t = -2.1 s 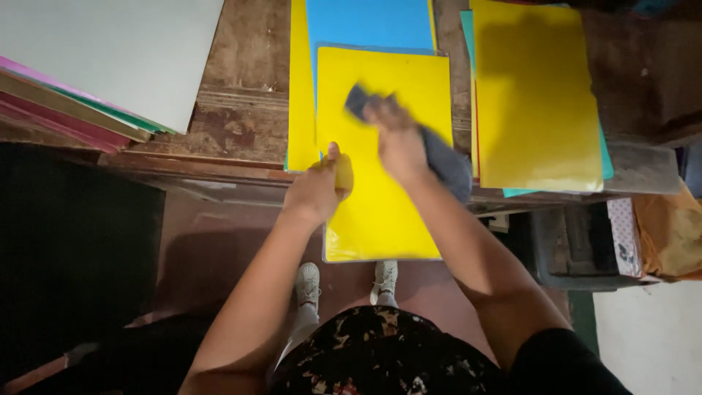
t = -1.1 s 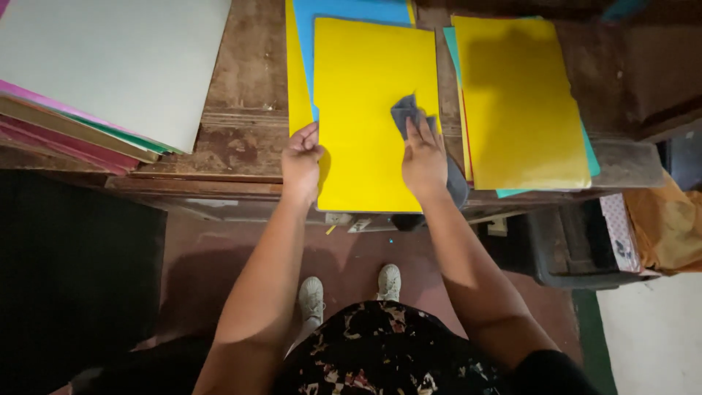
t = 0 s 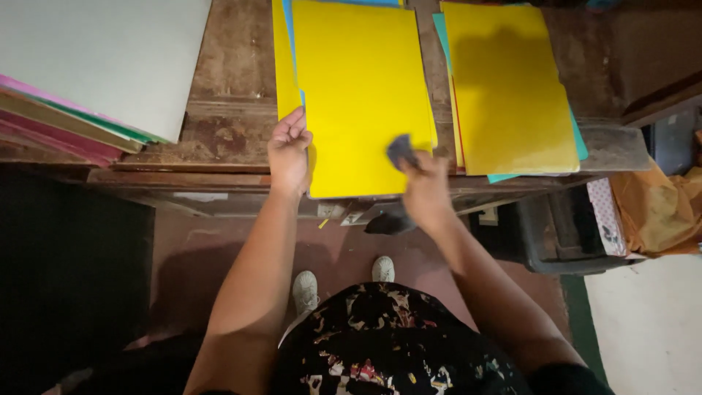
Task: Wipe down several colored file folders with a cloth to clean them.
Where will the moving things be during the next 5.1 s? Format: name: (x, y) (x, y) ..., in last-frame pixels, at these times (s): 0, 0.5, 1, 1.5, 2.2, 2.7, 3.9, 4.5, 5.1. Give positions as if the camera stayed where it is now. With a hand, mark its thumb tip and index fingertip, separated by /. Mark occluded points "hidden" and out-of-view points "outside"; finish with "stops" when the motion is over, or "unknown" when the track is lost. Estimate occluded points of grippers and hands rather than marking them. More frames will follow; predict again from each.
dark gray cloth: (399, 165) (322, 197) (330, 209) (390, 210) (399, 218) (414, 219) (413, 217) (465, 223) (490, 202)
yellow file folder: (362, 97) (367, 96) (360, 92) (364, 94) (372, 102) (369, 107) (368, 103) (357, 107) (342, 117)
left hand: (310, 136)/(302, 110) (313, 139)/(303, 109) (309, 138)/(297, 111) (338, 120)/(334, 109) (433, 153)/(414, 106) (433, 175)/(403, 125) (411, 177)/(413, 167) (349, 161)/(343, 129) (353, 214)/(364, 170)
right hand: (406, 179)/(395, 158) (344, 200)/(325, 181) (348, 214)/(333, 206) (421, 127)/(408, 120) (431, 129)/(416, 136) (431, 149)/(401, 144) (420, 158)/(415, 166) (465, 168)/(463, 174) (549, 90)/(547, 101)

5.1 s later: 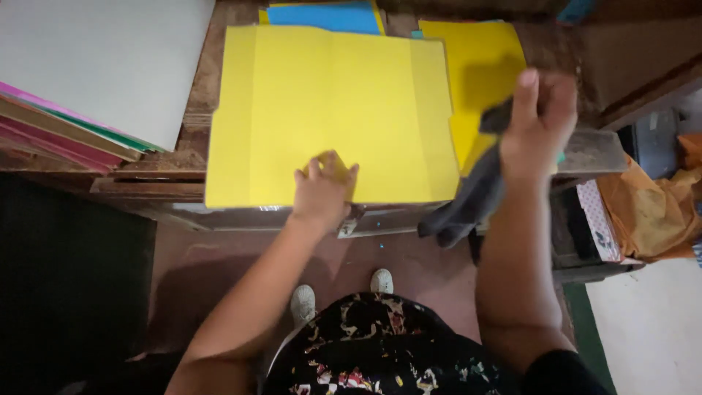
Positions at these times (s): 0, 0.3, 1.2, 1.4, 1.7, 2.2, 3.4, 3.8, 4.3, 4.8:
dark gray cloth: (476, 192) (434, 179) (408, 171) (436, 170) (417, 186) (421, 103) (395, 165) (409, 160) (400, 145) (405, 188)
yellow file folder: (332, 115) (334, 125) (338, 121) (340, 122) (343, 126) (343, 121) (351, 114) (358, 128) (362, 126) (359, 133)
left hand: (345, 209)/(355, 166) (351, 164)/(341, 154) (358, 161)/(342, 131) (357, 159)/(344, 129) (363, 163)/(348, 129) (394, 173)/(348, 126) (352, 113)/(350, 105) (352, 146)/(354, 128) (341, 158)/(326, 129) (338, 163)/(324, 133)
right hand: (526, 80)/(526, 93) (347, 146)/(345, 123) (417, 170)/(391, 143) (451, 145)/(427, 119) (424, 105)/(390, 74) (437, 106)/(393, 84) (386, 69)/(372, 29) (375, 148)/(361, 117) (311, 108)/(283, 84) (356, 159)/(342, 138)

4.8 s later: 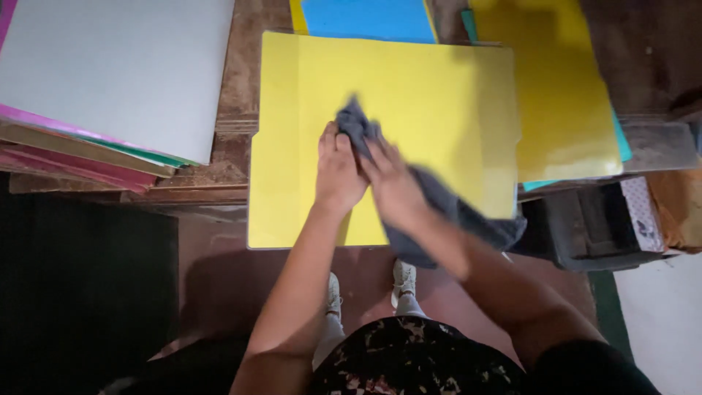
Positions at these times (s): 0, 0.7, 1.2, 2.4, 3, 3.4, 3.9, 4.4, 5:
dark gray cloth: (433, 195) (403, 184) (394, 186) (326, 193) (432, 201) (489, 195) (442, 190) (450, 186) (576, 188)
yellow file folder: (384, 138) (382, 105) (382, 100) (372, 99) (413, 106) (410, 111) (401, 109) (400, 92) (528, 103)
yellow file folder: (554, 88) (554, 88) (554, 88) (554, 88) (554, 88) (554, 88) (554, 88) (554, 88) (641, 130)
teal file folder: (623, 140) (623, 140) (623, 140) (623, 140) (623, 140) (623, 140) (623, 140) (623, 140) (459, 63)
left hand: (362, 169)/(348, 138) (379, 197)/(389, 157) (363, 195)/(359, 188) (302, 175)/(293, 175) (386, 178)/(391, 161) (415, 198)/(416, 192) (358, 161)/(337, 134) (341, 140)/(336, 117) (473, 168)/(464, 126)
right hand: (381, 164)/(366, 142) (422, 167)/(399, 125) (366, 189)/(347, 165) (339, 200)/(311, 183) (489, 151)/(465, 141) (530, 157)/(544, 133) (442, 165)/(458, 173) (453, 173)/(461, 171) (587, 176)/(604, 168)

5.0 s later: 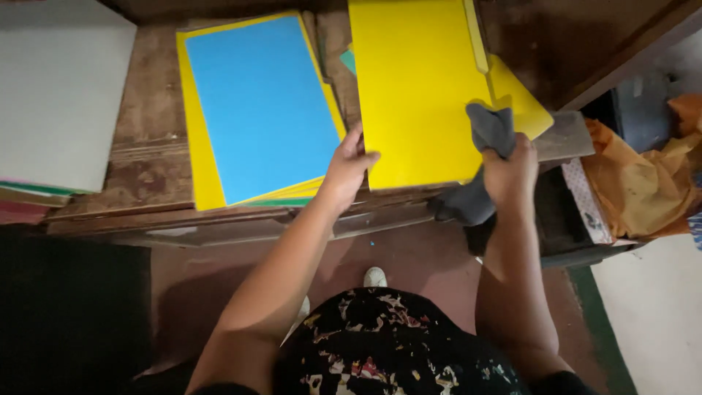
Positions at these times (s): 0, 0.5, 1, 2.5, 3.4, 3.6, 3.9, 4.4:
dark gray cloth: (485, 165) (532, 162) (501, 147) (499, 160) (336, 153) (365, 164) (360, 166) (354, 147)
yellow file folder: (422, 90) (460, 95) (442, 90) (434, 84) (434, 77) stops
blue file folder: (265, 108) (265, 108) (265, 108) (265, 108) (313, 128) (317, 131) (321, 130) (325, 131)
yellow file folder: (518, 101) (538, 70) (530, 88) hidden hidden hidden hidden hidden
teal file folder: (349, 59) (384, 72) (380, 60) (365, 41) stops
left hand: (382, 155)/(370, 117) (467, 171)/(438, 138) (455, 150)/(430, 127) (399, 156)/(379, 129) (295, 180)/(282, 154) (298, 179)/(280, 154) (300, 179)/(284, 150) (304, 181)/(287, 153)
right hand: (491, 151)/(506, 143) (548, 123)/(561, 109) (506, 139)/(522, 120) (516, 164)/(532, 137) (308, 147)/(304, 129) (321, 159)/(307, 138) (303, 145)/(294, 128) (272, 117)/(259, 111)

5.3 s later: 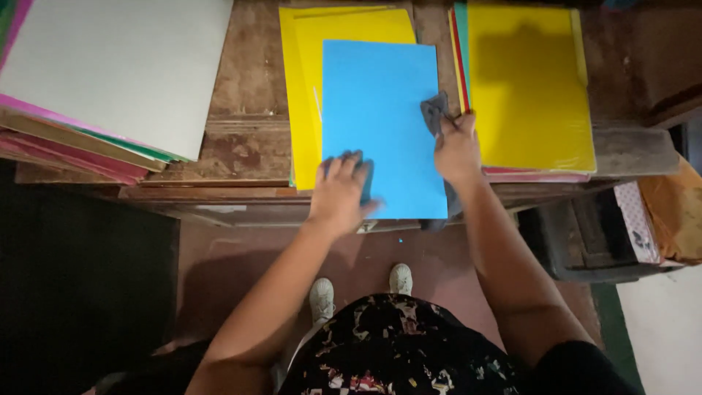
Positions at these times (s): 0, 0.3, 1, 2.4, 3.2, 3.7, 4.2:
dark gray cloth: (437, 132) (452, 188) (403, 205) (428, 212) (416, 206) (412, 208) (501, 208)
blue file folder: (382, 126) (387, 116) (376, 104) (369, 102) (417, 75) (376, 104) (379, 126)
left hand: (373, 204)/(366, 166) (380, 205)/(383, 183) (347, 158)/(343, 150) (407, 192)/(386, 158) (413, 130)/(419, 116) (325, 156)/(317, 152) (324, 195)/(317, 162)
right hand: (440, 135)/(444, 120) (452, 147)/(445, 124) (355, 195)/(356, 188) (452, 177)/(458, 157) (441, 165)/(443, 148) (426, 171)/(424, 155) (518, 150)/(516, 125)

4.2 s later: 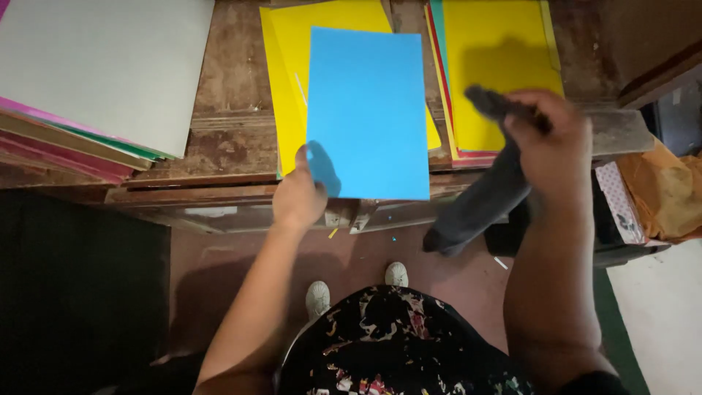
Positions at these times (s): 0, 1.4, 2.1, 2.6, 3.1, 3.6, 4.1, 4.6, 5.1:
dark gray cloth: (494, 184) (407, 100) (399, 160) (455, 174) (380, 180) (342, 184) (389, 194) (389, 182) (390, 178)
blue file folder: (366, 112) (376, 122) (370, 120) (368, 94) (367, 94) (376, 93) (371, 88) (382, 62) (370, 49)
left hand: (315, 185)/(305, 151) (364, 148)/(350, 120) (365, 156)/(344, 124) (371, 191)/(365, 146) (343, 188)/(336, 147) (327, 174)/(327, 144) (343, 166)/(321, 146) (350, 125)/(354, 124) (370, 107)/(378, 104)
right hand: (508, 125)/(504, 99) (376, 85)/(371, 65) (407, 158)/(395, 133) (453, 132)/(450, 110) (361, 188)/(348, 157) (350, 192)/(336, 172) (381, 158)/(396, 134) (375, 142)/(379, 130) (386, 117)/(391, 105)

